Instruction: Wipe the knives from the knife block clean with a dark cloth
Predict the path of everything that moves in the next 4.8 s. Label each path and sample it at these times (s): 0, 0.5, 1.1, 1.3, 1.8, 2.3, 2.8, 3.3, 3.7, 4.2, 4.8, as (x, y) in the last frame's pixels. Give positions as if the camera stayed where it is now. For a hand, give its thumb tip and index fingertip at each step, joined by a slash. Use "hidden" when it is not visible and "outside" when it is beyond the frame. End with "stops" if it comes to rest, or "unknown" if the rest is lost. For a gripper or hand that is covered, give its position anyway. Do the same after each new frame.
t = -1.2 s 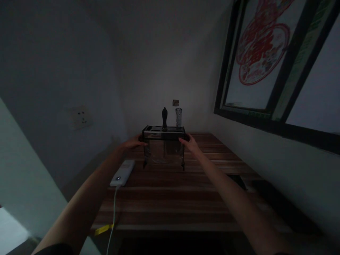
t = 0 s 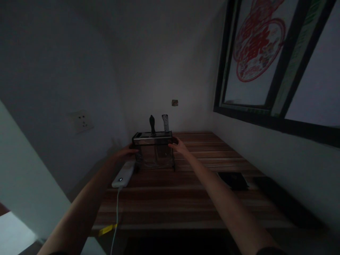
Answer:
dark cloth: (234, 181) (234, 181) (235, 181) (234, 181) (216, 178) (159, 177) (158, 178) (155, 180) stops
left hand: (139, 151)/(141, 145) (140, 148)/(138, 140) (224, 177)/(223, 169) (224, 176)/(223, 169) (208, 172)/(210, 168) (152, 169)/(156, 165) (162, 182)/(164, 177) (159, 184)/(161, 177) (157, 181)/(160, 174) (192, 187)/(191, 187) (191, 186)/(189, 188)
right hand: (168, 145)/(170, 138) (200, 154)/(197, 147) (241, 176)/(234, 173) (242, 178)/(234, 171) (223, 173)/(220, 168) (167, 177)/(163, 166) (167, 190)/(162, 181) (167, 187)/(162, 184) (177, 177)/(175, 179) (190, 174)/(189, 178) (190, 174)/(189, 178)

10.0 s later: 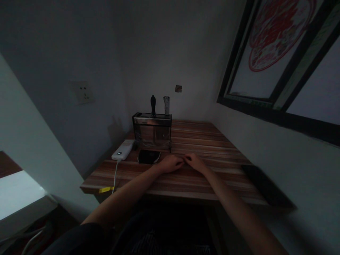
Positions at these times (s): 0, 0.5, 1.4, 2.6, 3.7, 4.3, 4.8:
black and steel knife block: (152, 132) (152, 132) (152, 132) (152, 132) (153, 131) (153, 132) (168, 129)
black-handled honing steel: (154, 114) (154, 114) (154, 114) (154, 114) (153, 114) (153, 115) (169, 111)
cleaver with patterned silver handle: (167, 108) (167, 108) (167, 108) (167, 108) (167, 109) (167, 109) (183, 106)
left hand: (183, 164)/(181, 166) (183, 164)/(181, 166) (182, 164)/(180, 166) (129, 129)/(129, 125) (136, 128)/(139, 125) (137, 126)/(139, 125) (151, 123)/(153, 120)
right hand: (184, 158)/(183, 161) (184, 159)/(183, 161) (184, 159)/(183, 161) (174, 145)/(173, 140) (169, 129)/(168, 122) (169, 128)/(168, 123) (186, 125)/(184, 120)

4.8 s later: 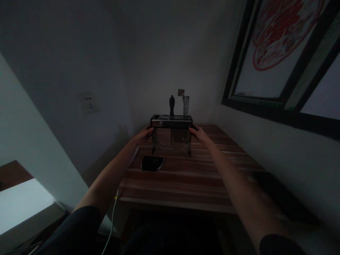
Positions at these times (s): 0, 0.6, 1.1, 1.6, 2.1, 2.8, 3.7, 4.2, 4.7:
black and steel knife block: (172, 135) (190, 140) stops
black-handled honing steel: (172, 116) (190, 122) stops
cleaver with patterned silver handle: (186, 110) (205, 115) stops
left hand: (154, 129)/(156, 126) (172, 136)/(173, 130) stops
right hand: (189, 129)/(187, 124) (209, 135)/(206, 130) (208, 137)/(206, 132) (208, 138)/(206, 132) (208, 139)/(206, 133) (207, 139)/(205, 132) (160, 164)/(157, 160) (156, 166)/(155, 161) (156, 167)/(155, 161)

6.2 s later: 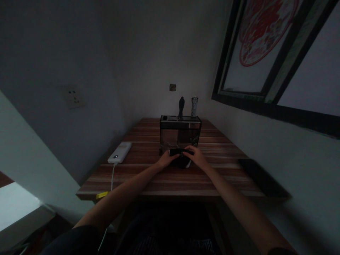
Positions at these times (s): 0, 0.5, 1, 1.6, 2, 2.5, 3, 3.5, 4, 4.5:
right hand: (184, 153)/(184, 151) (184, 154)/(184, 153) (196, 136)/(196, 139) (176, 110)/(175, 110) (173, 115)/(177, 118) (177, 116)/(179, 116) (178, 116)/(179, 117) (179, 114)/(180, 116) (179, 112)/(179, 113) (178, 111)/(177, 111)

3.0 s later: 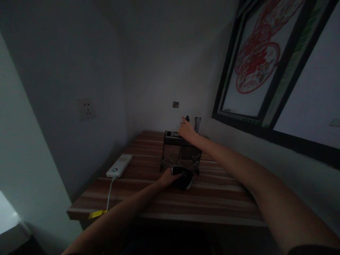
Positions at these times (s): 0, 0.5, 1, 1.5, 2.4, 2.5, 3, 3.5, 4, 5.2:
dark cloth: (183, 178) (183, 178) (182, 178) (182, 178) (182, 179) (182, 179) (177, 178) (174, 180) (174, 179) (177, 171)
black-handled honing steel: (184, 132) (185, 132) (184, 134) (184, 134) (192, 113) (191, 113) (188, 109) (188, 113) (190, 110) (180, 159)
left hand: (182, 175)/(181, 170) (182, 175)/(182, 170) (182, 175)/(181, 170) (181, 175)/(181, 172) (182, 175)/(182, 172) (181, 175)/(181, 172) (176, 174)/(178, 170) (171, 177)/(172, 173) (171, 176)/(172, 172) (176, 166)/(178, 163)
right hand: (182, 133)/(182, 133) (182, 131)/(183, 133) (182, 129)/(183, 130) (182, 129)/(181, 128) (190, 105)/(192, 106) (189, 105)/(191, 106) (185, 102)/(185, 102) (184, 105)/(187, 106) (184, 101)/(188, 103) (180, 169)/(183, 172)

